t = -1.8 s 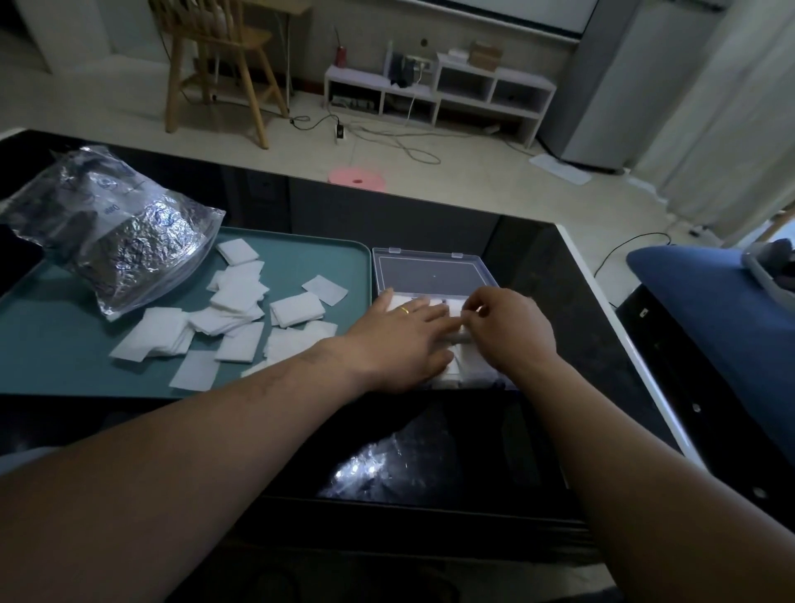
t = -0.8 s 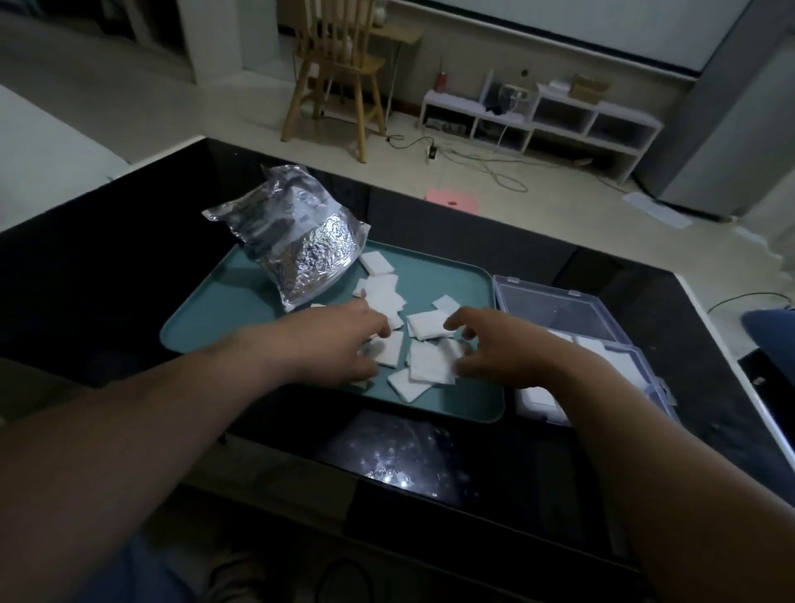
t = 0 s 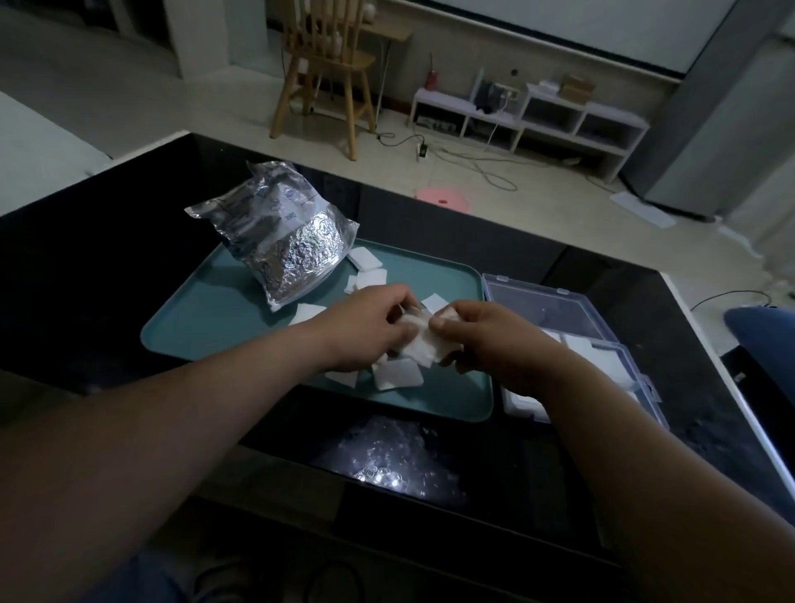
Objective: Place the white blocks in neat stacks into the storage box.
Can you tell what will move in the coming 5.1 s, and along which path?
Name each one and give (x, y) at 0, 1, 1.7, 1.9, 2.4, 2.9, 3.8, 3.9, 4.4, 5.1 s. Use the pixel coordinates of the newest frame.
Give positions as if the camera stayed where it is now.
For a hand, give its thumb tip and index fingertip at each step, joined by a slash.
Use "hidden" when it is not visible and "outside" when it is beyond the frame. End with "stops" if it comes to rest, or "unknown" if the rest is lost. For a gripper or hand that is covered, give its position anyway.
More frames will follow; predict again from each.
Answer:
stack of white square pads: (424, 338) (402, 334) (397, 329) (363, 307) (354, 313) (370, 288) (356, 290) (354, 290) (362, 308) (424, 318)
left hand: (413, 324)/(416, 316) (429, 275)/(453, 319) (415, 278)/(440, 306) (389, 273)/(380, 271) (386, 286)/(383, 279) (419, 265)/(390, 271) (383, 269)/(370, 256) (386, 277)/(375, 263) (390, 297)/(386, 282) (465, 293)/(450, 301)
right hand: (434, 323)/(432, 335) (418, 315)/(418, 304) (384, 354)/(405, 322) (427, 301)/(428, 304) (418, 378)/(424, 371) (415, 302)/(404, 308) (437, 295)/(429, 296) (425, 329)/(411, 309) (416, 337)/(436, 331) (446, 312)/(436, 318)

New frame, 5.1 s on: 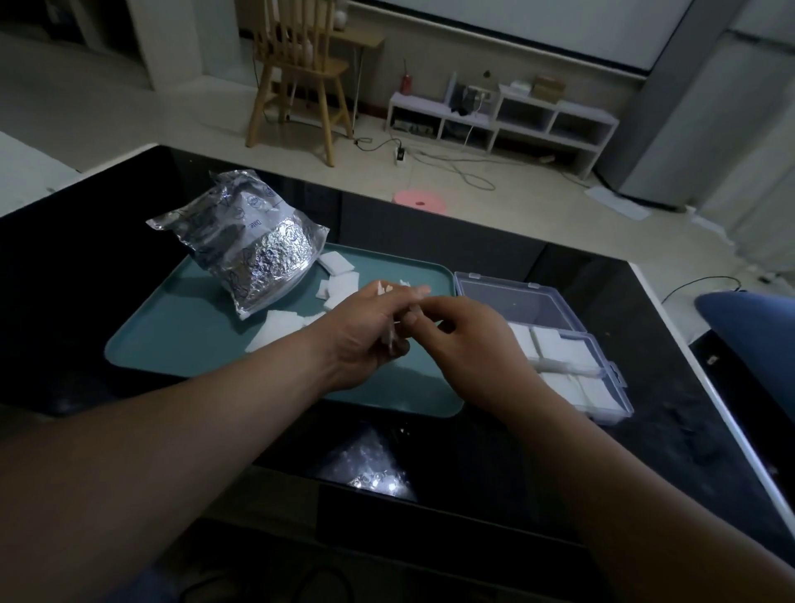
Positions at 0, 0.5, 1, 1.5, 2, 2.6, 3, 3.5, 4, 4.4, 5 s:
stack of white square pads: (389, 317) (442, 331) (447, 347) (445, 338) (442, 351) (446, 328) (442, 322) (445, 325) (498, 315) (518, 313) (608, 308)
left hand: (428, 291)/(413, 299) (467, 293)/(476, 310) (463, 282)/(494, 330) (453, 291)/(487, 322) (456, 293)/(490, 337) (433, 303)/(476, 319) (439, 314)/(453, 292) (438, 328)/(453, 294) (493, 315)/(508, 286) (512, 313)/(522, 299) (576, 303)/(576, 274)
right hand: (409, 310)/(401, 317) (433, 355)/(453, 329) (431, 378)/(458, 338) (434, 360)/(460, 334) (427, 382)/(457, 341) (451, 335)/(458, 336) (464, 331)/(462, 337) (469, 328)/(463, 332) (513, 303)/(485, 312) (524, 313)/(498, 311) (618, 299)/(609, 298)

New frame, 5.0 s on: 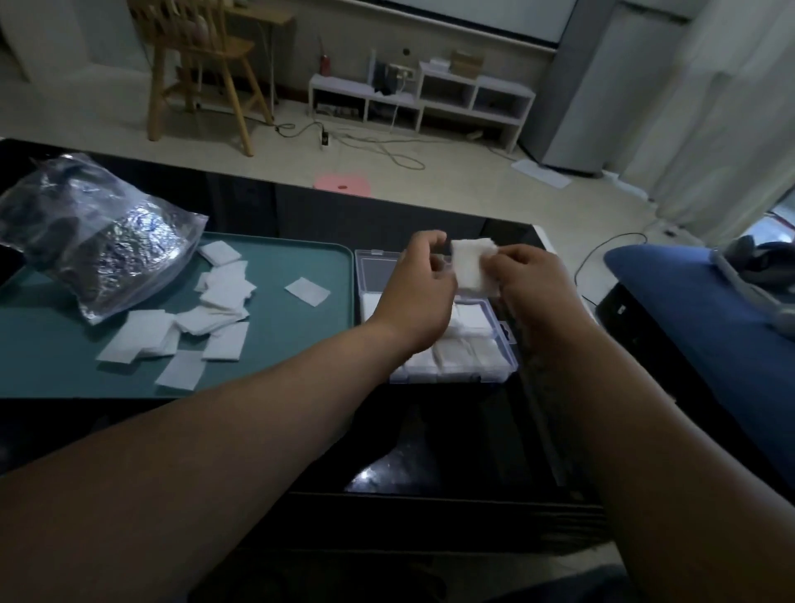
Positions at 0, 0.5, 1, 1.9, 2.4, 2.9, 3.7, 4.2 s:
stack of white square pads: (472, 266) (475, 302) (475, 313) (461, 312) (440, 309) stops
stack of white square pads: (227, 293) (227, 293) (227, 293) (227, 293) (227, 293) (227, 293) (213, 287) (236, 247)
left hand: (446, 265)/(447, 236) (447, 318)/(450, 313) (460, 321)/(462, 296) (444, 314)/(450, 291) (229, 291)/(254, 271) (189, 307)/(211, 280) (165, 293)/(182, 278) (172, 270)/(187, 265)
right hand: (487, 256)/(480, 257) (485, 289)/(487, 285) (483, 301)/(493, 299) (479, 302)/(479, 300) (310, 263)/(305, 266) (283, 306)/(280, 297) (204, 299)/(219, 272) (250, 244)/(252, 260)

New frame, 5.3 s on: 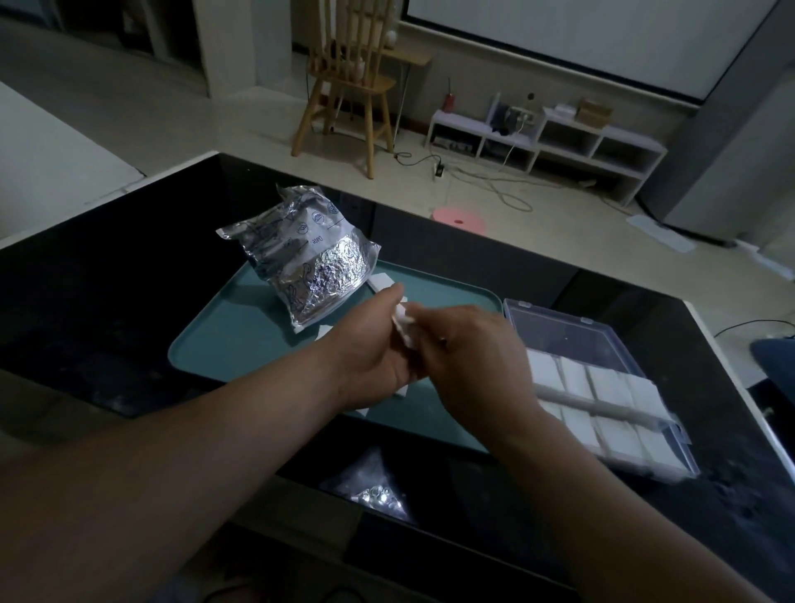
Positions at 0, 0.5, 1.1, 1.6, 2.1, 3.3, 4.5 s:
stack of white square pads: (404, 323) (355, 311) (334, 323) (354, 298) (364, 326) (342, 308) (518, 398)
left hand: (404, 290)/(423, 309) (370, 286)/(382, 276) (354, 318)/(365, 297) (385, 305)/(377, 296) (387, 294)/(392, 301) (365, 298)/(370, 284) (530, 331)/(549, 378)
right hand: (412, 321)/(407, 325) (437, 319)/(427, 321) (399, 340)/(392, 340) (433, 314)/(438, 335) (444, 286)/(439, 297) (409, 341)/(411, 355) (484, 425)/(522, 389)

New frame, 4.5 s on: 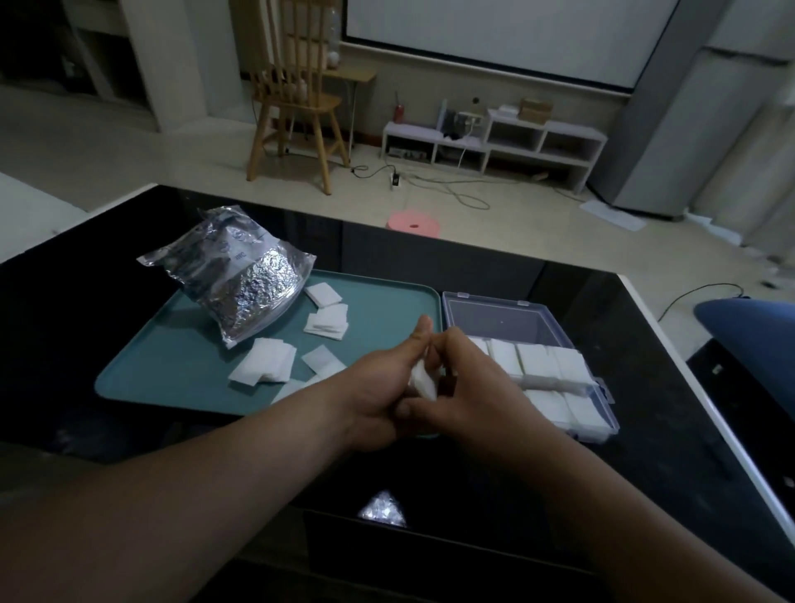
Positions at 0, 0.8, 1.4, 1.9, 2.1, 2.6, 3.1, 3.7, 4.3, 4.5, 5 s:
stack of white square pads: (424, 378) (445, 362) (518, 345) (485, 391) (482, 392) (478, 392) (462, 405) hidden hidden hidden hidden
stack of white square pads: (263, 361) (263, 361) (263, 361) (263, 361) (263, 361) (263, 361) (263, 361) (282, 343) (301, 324) (307, 327) (315, 336)
left hand: (435, 315)/(459, 357) (443, 346)/(462, 342) (455, 343)/(458, 336) (462, 386)/(467, 359) (467, 379)/(470, 360) (477, 394)/(468, 379) (423, 358)/(419, 344) (285, 357)/(278, 332) (311, 335)/(322, 305) (326, 310)/(343, 301) (348, 292)/(373, 313)
right hand: (399, 409)/(432, 369) (456, 346)/(461, 357) (526, 344)/(536, 349) (494, 390)/(503, 389) (492, 387)/(501, 395) (483, 382)/(499, 396) (429, 329)/(438, 343) (313, 298)/(330, 286) (389, 316)/(393, 314) (363, 314)/(372, 316) (316, 365)/(339, 339)

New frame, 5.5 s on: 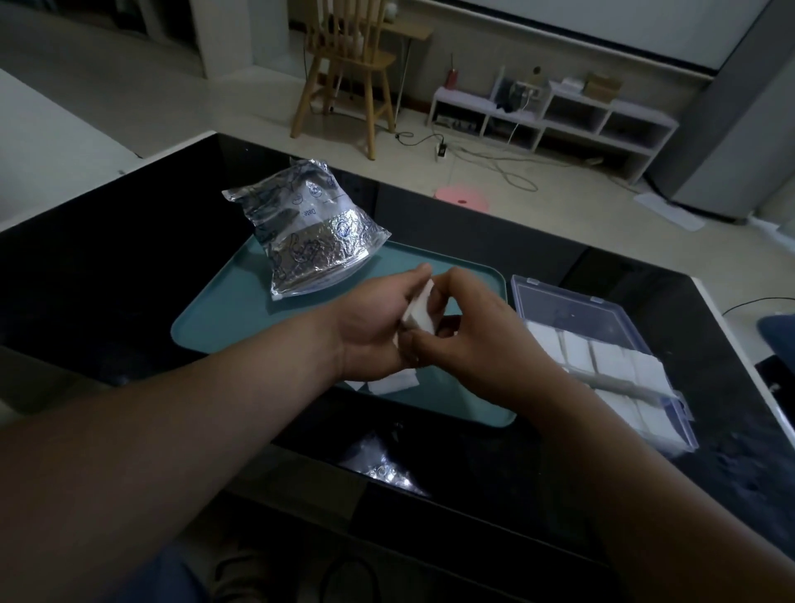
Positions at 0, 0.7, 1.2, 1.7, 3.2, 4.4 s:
stack of white square pads: (417, 312) (417, 308) (418, 308) (423, 315) (442, 313) (591, 344)
left hand: (433, 271)/(467, 301) (426, 266)/(451, 296) (427, 267)/(466, 301) (421, 271)/(458, 306) (451, 264)/(471, 300) (587, 328)/(604, 327)
right hand: (402, 337)/(434, 313) (407, 340)/(434, 302) (410, 333)/(435, 304) (416, 346)/(439, 306) (466, 311)/(469, 313) (604, 333)/(609, 337)

